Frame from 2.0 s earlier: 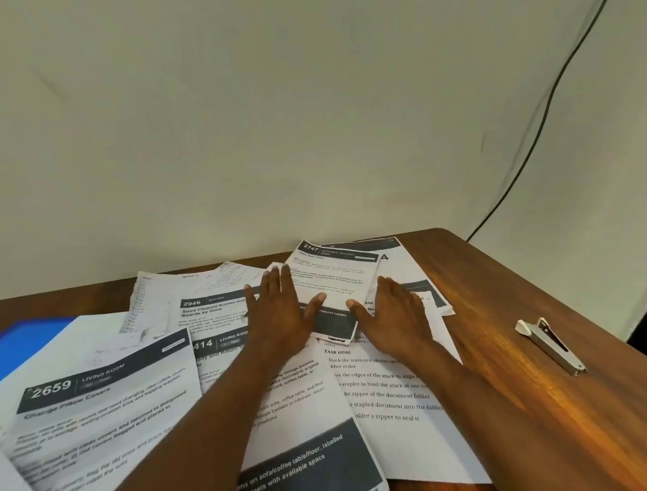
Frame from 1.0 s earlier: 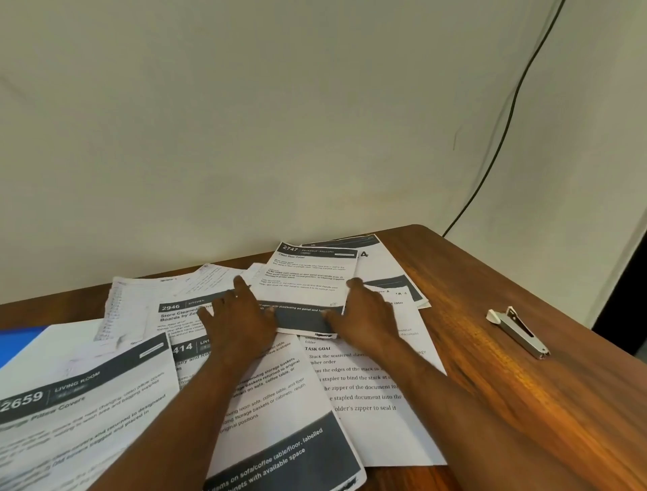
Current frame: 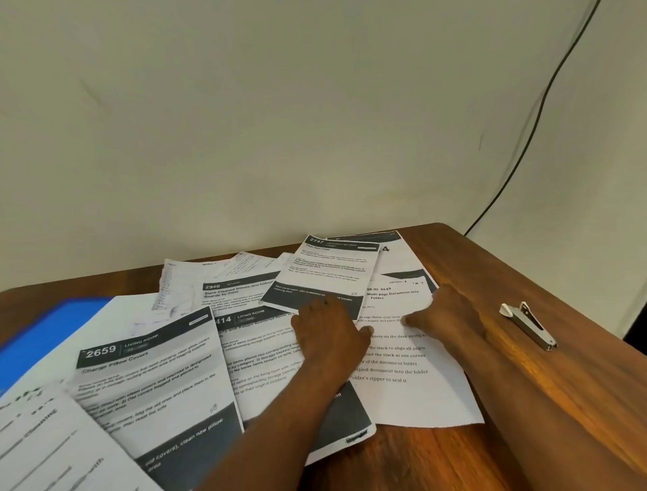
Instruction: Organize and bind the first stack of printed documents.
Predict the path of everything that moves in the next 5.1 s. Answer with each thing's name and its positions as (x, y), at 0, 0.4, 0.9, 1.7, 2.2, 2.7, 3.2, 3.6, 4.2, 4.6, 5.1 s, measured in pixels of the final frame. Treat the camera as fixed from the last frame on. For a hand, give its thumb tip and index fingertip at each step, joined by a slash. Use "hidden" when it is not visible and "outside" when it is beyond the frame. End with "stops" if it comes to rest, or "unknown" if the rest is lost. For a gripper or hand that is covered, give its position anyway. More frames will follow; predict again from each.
white sheet titled Task ID 3649: (406, 346) (405, 339) (444, 326) (331, 334) (270, 358) (266, 375) (282, 370) (260, 380) (280, 364) (289, 360) (308, 393)
printed sheet 2659, Change Pillow Covers: (157, 395) (157, 395) (157, 395) (157, 395) (157, 395) (157, 395) (157, 395) (157, 395) (178, 404) (206, 391) (216, 402)
left hand: (371, 325)/(333, 306) (374, 324)/(338, 309) (397, 304)/(361, 296) (285, 306)/(281, 287) (229, 326)/(227, 310) (232, 337)/(231, 323) (162, 331)/(134, 317) (139, 347)/(83, 359) (113, 323)/(106, 323) (139, 311)/(136, 313) (139, 322)/(134, 322)
right hand: (398, 320)/(428, 300) (426, 307)/(426, 298) (470, 283)/(468, 279) (373, 297)/(368, 289) (320, 315)/(316, 305) (310, 326)/(307, 314) (321, 325)/(316, 316) (303, 337)/(305, 319) (319, 329)/(323, 316) (323, 321)/(336, 311) (349, 343)/(343, 338)

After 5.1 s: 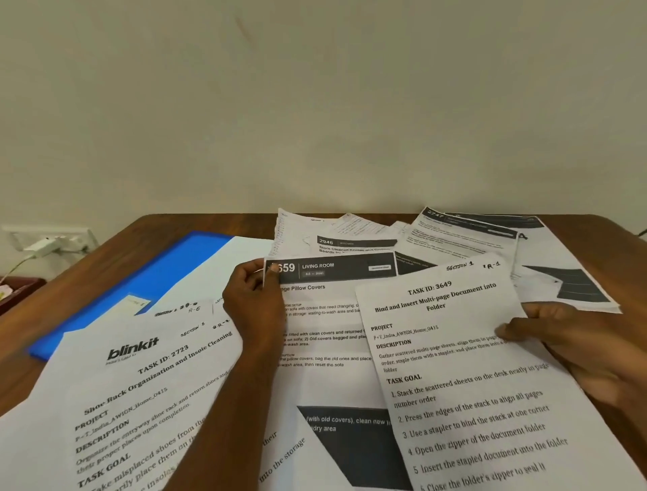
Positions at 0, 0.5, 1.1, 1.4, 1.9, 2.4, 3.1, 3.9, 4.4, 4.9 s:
white sheet titled Task ID 3649: (470, 385) (450, 385) (398, 359) (394, 345) (357, 324) (339, 318) (320, 341) (315, 334) stops
printed sheet 2659, Change Pillow Covers: (334, 359) (325, 360) (357, 453) stops
printed sheet 2747 with dark bands: (460, 243) (460, 243) (460, 243) (460, 243) (460, 243) (507, 249) (521, 249) stops
printed sheet 2946, Kitchen: (354, 246) (354, 246) (354, 246) (354, 246) (354, 246) (354, 246) (354, 246) (354, 246) (354, 246) (375, 254)
printed sheet 3414, Living Room: (489, 361) (489, 361) (489, 361) (489, 361) (489, 361) (489, 361) (489, 361) (471, 356) (456, 339) (456, 339)
left hand: (269, 264)/(264, 262) (273, 264)/(266, 261) (349, 264)/(326, 252) (353, 293)/(346, 270) (323, 284)/(322, 265) (304, 282)/(302, 262) (290, 292)/(290, 274) (274, 294)/(276, 277) stops
right hand: (499, 338)/(485, 329) (479, 337)/(465, 324) (448, 319)/(445, 306) (445, 298)/(445, 299) (494, 291)/(521, 286) (552, 283)/(565, 274) (456, 292)/(480, 294) (476, 322)/(486, 302) (395, 267)/(418, 250) (415, 278)/(417, 269)

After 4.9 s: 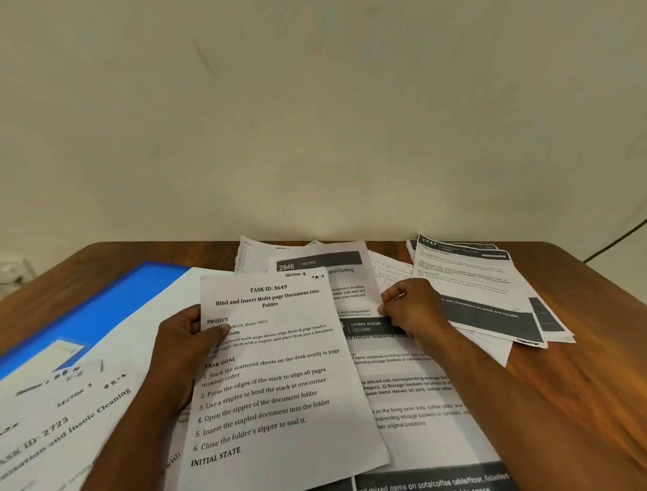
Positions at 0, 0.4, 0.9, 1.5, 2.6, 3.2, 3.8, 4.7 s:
white sheet titled Task ID 3649: (278, 375) (279, 373) (278, 369) (277, 357) (277, 349) (314, 364) (336, 372) (350, 368)
printed sheet 2946, Kitchen: (339, 286) (341, 286) (340, 288) (346, 248) (404, 249) (412, 348) (422, 363) (351, 367)
left hand: (229, 330)/(228, 311) (229, 329)/(228, 310) (228, 328)/(227, 309) (228, 319)/(224, 302) (230, 310)/(226, 294) (269, 314)/(268, 297) (287, 312)/(274, 303) (299, 320)/(264, 266)
right hand: (380, 311)/(381, 302) (385, 314)/(387, 306) (370, 303)/(378, 298) (397, 237)/(406, 238) (467, 203)/(479, 202) (419, 305)/(424, 302) (408, 325)/(408, 318) (407, 330)/(410, 316)

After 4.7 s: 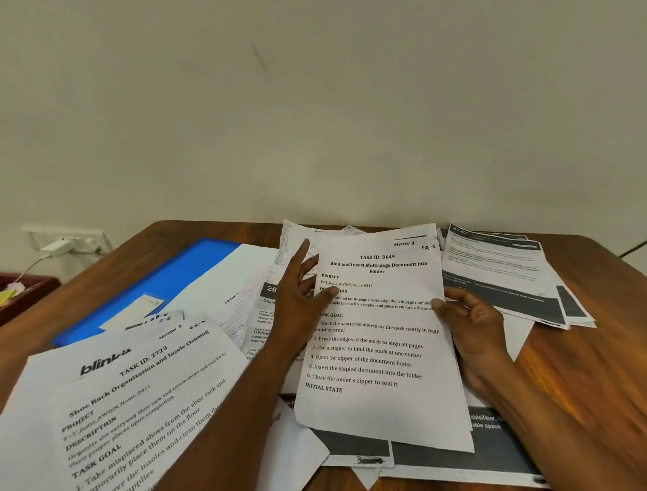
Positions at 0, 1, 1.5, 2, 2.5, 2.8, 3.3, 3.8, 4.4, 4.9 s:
white sheet titled Task ID 3649: (380, 332) (386, 329) (385, 329) (383, 330) (383, 330) (376, 327) (330, 321) (324, 318) stops
printed sheet 3414, Living Room: (480, 425) (480, 425) (480, 425) (480, 425) (480, 425) (480, 425) (480, 425) (455, 362) (452, 351) (452, 346)
left hand: (338, 289)/(310, 243) (330, 287)/(325, 268) (330, 285)/(323, 265) (330, 284)/(317, 255) (330, 282)/(315, 255) (325, 283)/(321, 275) (293, 277)/(291, 272) (288, 277)/(287, 269) stops
right hand: (432, 303)/(436, 292) (439, 295)/(438, 295) (438, 295)/(439, 294) (439, 300)/(446, 284) (439, 300)/(445, 284) (449, 295)/(452, 283) (482, 307)/(489, 296) (460, 325)/(475, 298) (470, 317)/(475, 308) (480, 296)/(483, 290)

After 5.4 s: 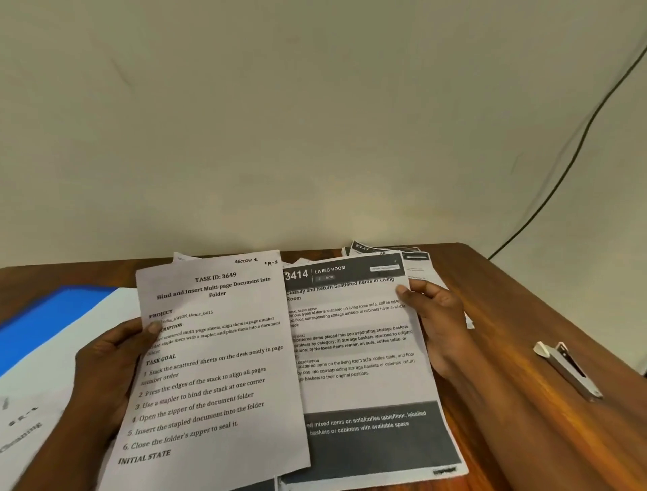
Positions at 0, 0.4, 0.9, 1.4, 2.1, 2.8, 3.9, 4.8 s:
white sheet titled Task ID 3649: (210, 370) (218, 368) (233, 364) (263, 367) (264, 369) (264, 369) (280, 363) (294, 353)
printed sheet 3414, Living Room: (354, 356) (356, 346) (338, 339) (361, 376) (361, 376) (361, 376) (360, 346) (323, 228)
left hand: (164, 328)/(164, 321) (166, 326)/(167, 319) (177, 322)/(180, 315) (205, 322)/(207, 312) (208, 323)/(208, 315) (206, 324)/(208, 317) (220, 321)/(221, 310) (234, 324)/(239, 318)
right hand: (395, 293)/(395, 287) (394, 275)/(396, 272) (370, 269)/(383, 251) (322, 281)/(332, 273) (318, 303)/(330, 293) (333, 315)/(329, 295) (338, 293)/(339, 279) (342, 265)/(327, 265)

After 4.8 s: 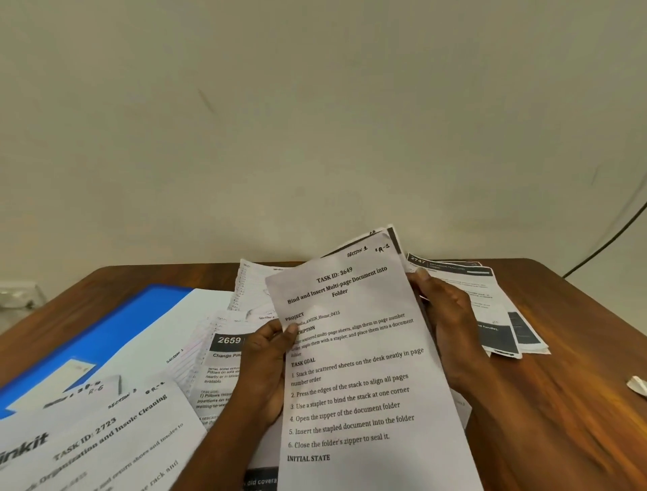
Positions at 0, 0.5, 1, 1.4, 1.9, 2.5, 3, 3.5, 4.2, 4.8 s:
white sheet titled Task ID 3649: (359, 362) (373, 357) (428, 319) (404, 329) (352, 390) (365, 398) (364, 392) (366, 385) (366, 385) (341, 383)
printed sheet 3414, Living Room: (389, 241) (389, 240) (398, 190) (296, 415) hidden hidden hidden hidden hidden (363, 281)
left hand: (300, 329)/(303, 324) (305, 323)/(307, 314) (331, 292)/(332, 288) (315, 275)/(313, 266) (280, 318)/(280, 311) (292, 324)/(284, 310) (290, 321)/(283, 313) (290, 321)/(286, 311) (295, 324)/(294, 312) (281, 326)/(282, 320)
right hand: (410, 279)/(395, 278) (411, 301)/(410, 288) (472, 251)/(469, 236) (448, 262)/(436, 242) (386, 335)/(383, 314) (387, 322)/(394, 307) (393, 309)/(398, 300) (397, 305)/(402, 296) (398, 303)/(404, 296) (355, 341)/(360, 317)

